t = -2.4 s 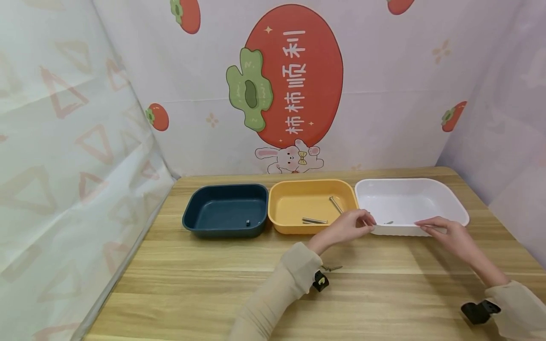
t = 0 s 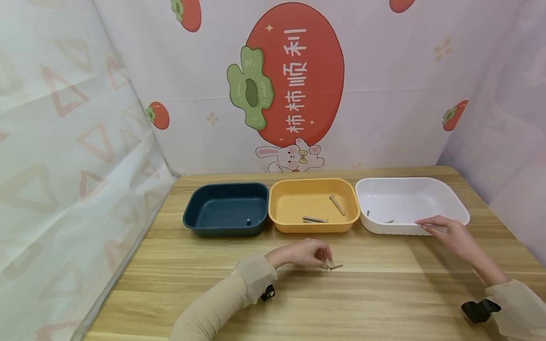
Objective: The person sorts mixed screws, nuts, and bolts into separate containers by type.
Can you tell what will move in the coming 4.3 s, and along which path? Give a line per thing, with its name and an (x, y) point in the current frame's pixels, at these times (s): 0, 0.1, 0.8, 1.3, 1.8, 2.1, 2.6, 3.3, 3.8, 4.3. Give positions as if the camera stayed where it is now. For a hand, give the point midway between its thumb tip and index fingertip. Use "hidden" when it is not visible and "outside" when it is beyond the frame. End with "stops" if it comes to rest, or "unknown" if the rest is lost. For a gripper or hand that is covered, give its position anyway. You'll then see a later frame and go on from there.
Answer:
small silver screw: (324, 266) (324, 266) (324, 265) (324, 265) (325, 266) (326, 267) (330, 260) (340, 249) (347, 241) (354, 234)
left hand: (329, 266) (329, 267) (328, 269) (328, 269) (327, 270) (329, 269) (332, 263) (342, 253) (351, 244) (357, 237)

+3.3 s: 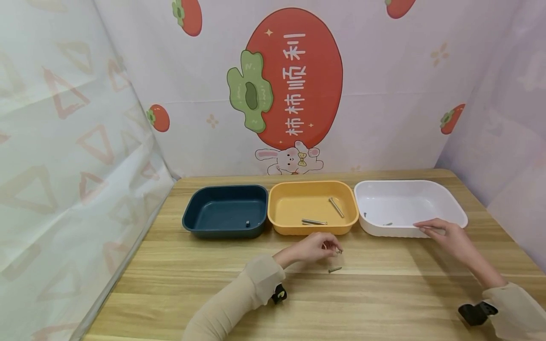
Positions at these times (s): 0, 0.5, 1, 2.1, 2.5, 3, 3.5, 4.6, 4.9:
small silver screw: (339, 251) (346, 242) (352, 236) (371, 219) (375, 216) (378, 214) (380, 214) (401, 222) (401, 222)
left hand: (341, 255) (350, 246) (356, 239) (374, 223) (379, 220) (382, 216) (383, 216) (372, 232) (365, 237)

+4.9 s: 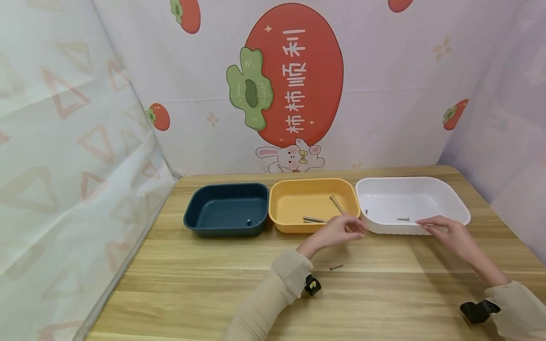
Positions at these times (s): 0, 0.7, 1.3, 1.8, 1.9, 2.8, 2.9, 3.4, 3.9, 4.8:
small silver screw: (336, 267) (336, 267) (336, 267) (336, 267) (336, 267) (338, 266) (338, 266) (338, 267) (338, 266) (346, 253)
left hand: (367, 235) (353, 250) (345, 261) (340, 265) (341, 267) (340, 271) (340, 271) (340, 270) (339, 268) (349, 255)

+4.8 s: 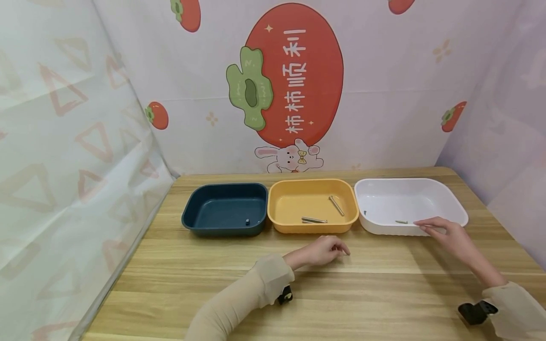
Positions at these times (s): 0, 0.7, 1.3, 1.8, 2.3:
small silver screw: (345, 254) (358, 243) (370, 227) (373, 219) (378, 214)
left hand: (347, 256) (361, 245) (373, 229) (377, 221) (381, 217)

